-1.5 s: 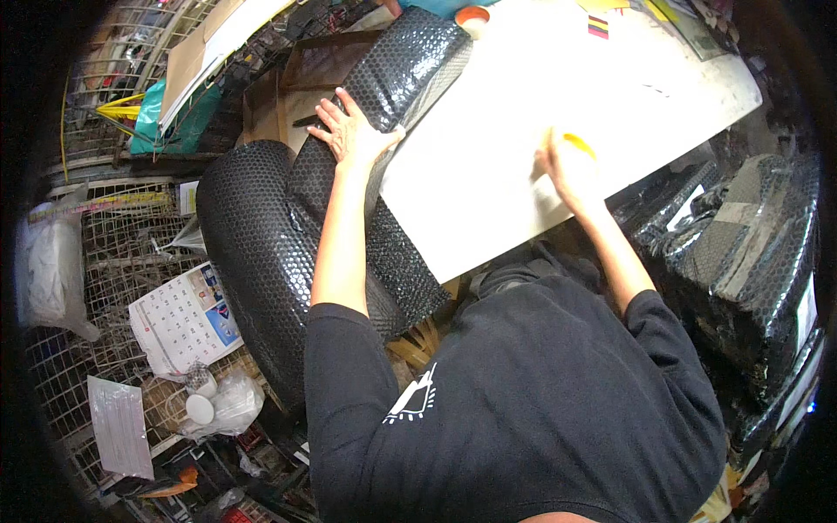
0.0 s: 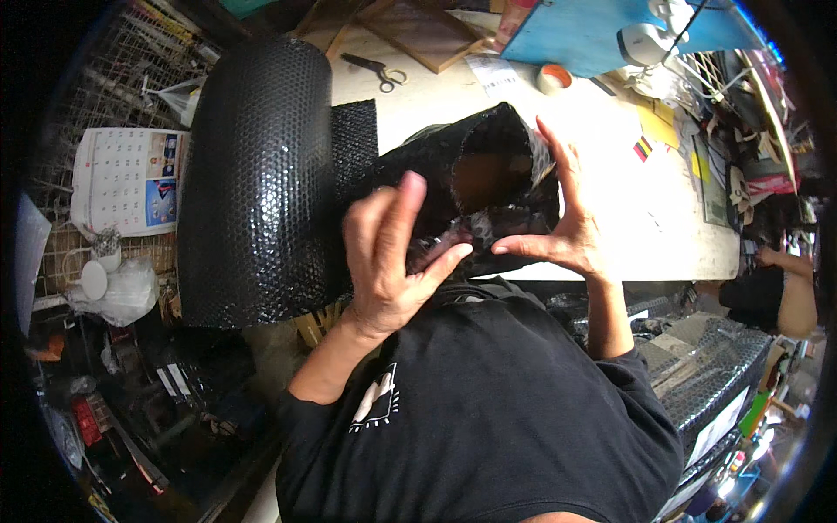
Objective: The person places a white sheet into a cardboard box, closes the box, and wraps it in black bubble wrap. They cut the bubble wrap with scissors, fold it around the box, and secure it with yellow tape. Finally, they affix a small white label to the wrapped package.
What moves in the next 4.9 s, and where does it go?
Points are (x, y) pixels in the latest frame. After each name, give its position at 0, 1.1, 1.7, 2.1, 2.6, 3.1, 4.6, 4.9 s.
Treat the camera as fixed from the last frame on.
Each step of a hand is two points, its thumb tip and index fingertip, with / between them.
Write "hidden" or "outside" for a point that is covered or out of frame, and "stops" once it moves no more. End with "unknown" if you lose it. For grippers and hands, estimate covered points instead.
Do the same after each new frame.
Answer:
box wrapped in black bubble wrap: (464, 190) (474, 161) (466, 159) (414, 162) (464, 114) (459, 89) (475, 199) (467, 192)
yellow tape dispenser: hidden (585, 226) (595, 129) (504, 147) (506, 247) (449, 140) (423, 121) (423, 121)
left hand: (459, 249)/(409, 174) (447, 236)/(465, 178) (464, 233)/(476, 181) (464, 215)/(464, 164) (442, 158)/(443, 91) (459, 66)/(427, 5) (458, 240)/(461, 194) (486, 261)/(516, 234)
right hand: (496, 248)/(540, 124) (559, 232)/(592, 208) (675, 117)/(657, 71) (530, 135)/(537, 87) (524, 295)/(550, 250) (476, 189)/(489, 146) (485, 274)/(492, 264) (493, 264)/(485, 268)

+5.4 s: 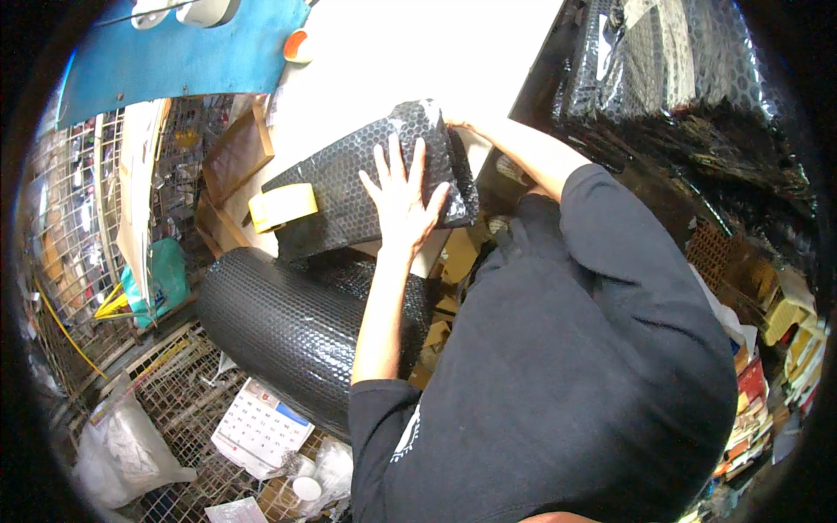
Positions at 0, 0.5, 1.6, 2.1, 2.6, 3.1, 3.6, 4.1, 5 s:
box wrapped in black bubble wrap: (366, 180) (368, 180) (354, 188) (360, 200) (359, 200) (349, 200) (340, 205) (339, 212) (327, 214)
yellow tape dispenser: (282, 207) (282, 207) (282, 207) (282, 207) (282, 207) (282, 207) (282, 207) (282, 207) (474, 212)
left hand: (446, 186)/(421, 141) (431, 188)/(424, 164) (426, 160)/(420, 126) (427, 181)/(420, 166) (429, 183)/(421, 169) (432, 187)/(432, 161) (417, 223)/(357, 219) (392, 230)/(356, 221) (396, 228)/(332, 220)
right hand: (415, 95)/(417, 92) (462, 179)/(457, 157) (441, 180)/(431, 143) (450, 168)/(449, 140) (442, 178)/(447, 156) (433, 181)/(429, 162) (418, 209)/(420, 202) (267, 209)/(280, 192) (478, 232)/(460, 198)

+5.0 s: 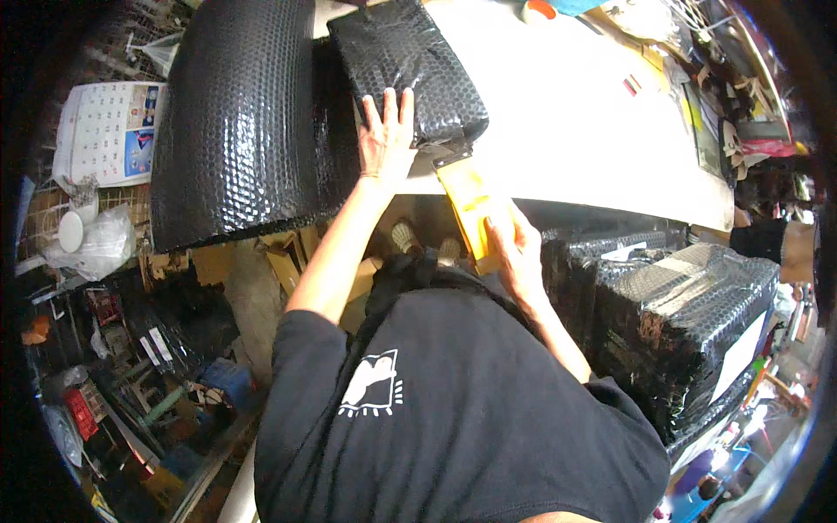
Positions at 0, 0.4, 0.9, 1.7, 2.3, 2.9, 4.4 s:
box wrapped in black bubble wrap: (409, 76) (409, 42) (363, 8) (417, 92) (425, 70) (392, 77) (475, 110)
yellow tape dispenser: (471, 209) (495, 128) (424, 30) (409, 31) (472, 190) (476, 223) (518, 222)
left hand: (413, 146)/(410, 83) (400, 44)/(399, 16) outside (402, 48)/(353, 44) (465, 125)/(450, 72) (408, 172)/(354, 102) (410, 134)/(530, 73)
right hand: (487, 223)/(495, 194) (531, 159)/(537, 111) (440, 6)/(448, 2) (406, 10)/(410, 19) (489, 185)/(496, 172) (507, 210)/(503, 188) (556, 248)/(564, 208)

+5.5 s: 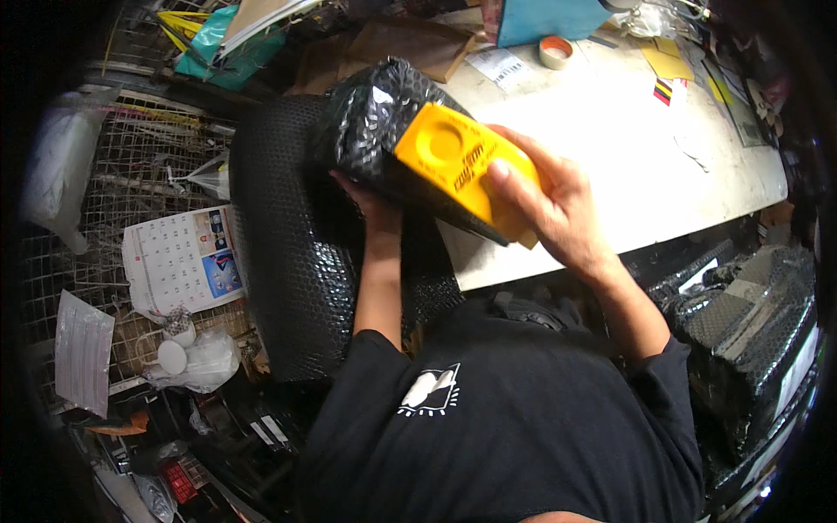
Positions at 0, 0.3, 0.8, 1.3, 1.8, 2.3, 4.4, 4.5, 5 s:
box wrapped in black bubble wrap: (392, 137) (478, 173) (473, 177) (496, 173) (543, 177) (414, 149) (464, 202) (461, 199) (455, 205)
yellow tape dispenser: (468, 167) (434, 132) (595, 264) (594, 269) (633, 276) (547, 216) (636, 198) stops
left hand: (340, 170)/(366, 139) (393, 159)/(422, 138) (421, 154)/(383, 161) (515, 245)/(592, 208) (552, 170)/(521, 77) (336, 84)/(370, 111) (478, 246)/(413, 236) (456, 236)/(407, 240) (420, 255)/(417, 234)
right hand: (494, 174)/(489, 137) (417, 112)/(439, 121) (611, 277)/(609, 241) (606, 277)/(600, 263) (651, 298)/(647, 233) (579, 231)/(566, 191) (607, 197)/(617, 184) (612, 192)/(621, 178) (506, 77)/(525, 71)

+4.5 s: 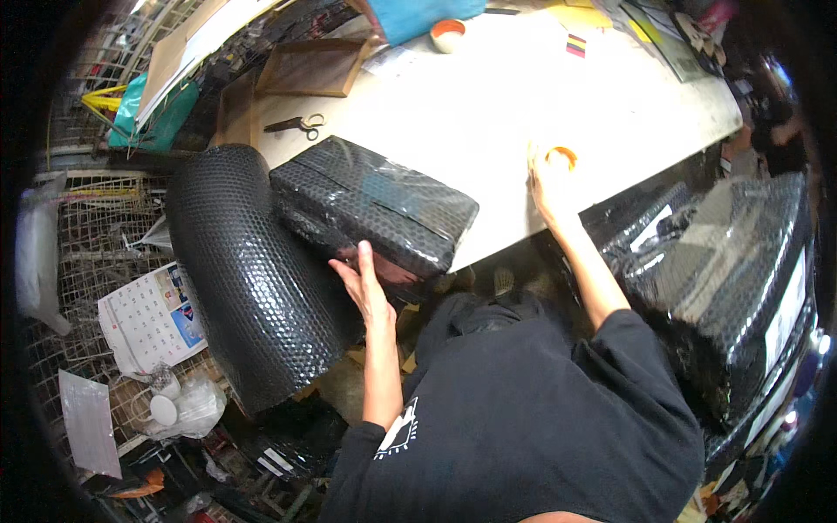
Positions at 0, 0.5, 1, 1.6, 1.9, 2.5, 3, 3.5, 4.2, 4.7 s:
box wrapped in black bubble wrap: (373, 209) (367, 217) (409, 189) (395, 179) (399, 172) (398, 179) stops
white shipping label: (392, 60) (392, 60) (392, 60) (390, 63) (421, 53) (539, 250) (553, 306) (559, 311) (395, 187) (396, 189)
left hand: (366, 248)/(333, 260) (336, 275)/(338, 253) (400, 214)/(355, 193) (440, 237)/(386, 207) (431, 214)/(380, 185) (541, 232)/(543, 222) (552, 277)/(562, 266) (534, 296)/(549, 286) (390, 175)/(355, 153) (446, 189)/(404, 151)
right hand: (531, 163)/(538, 146) (409, 73)/(427, 62) (452, 81)/(455, 82) (417, 72)/(423, 68) (441, 62)/(448, 54) (551, 243)/(546, 238) (569, 281)/(564, 277) (549, 273)/(546, 273) (522, 244)/(526, 242) (522, 269)/(514, 255)

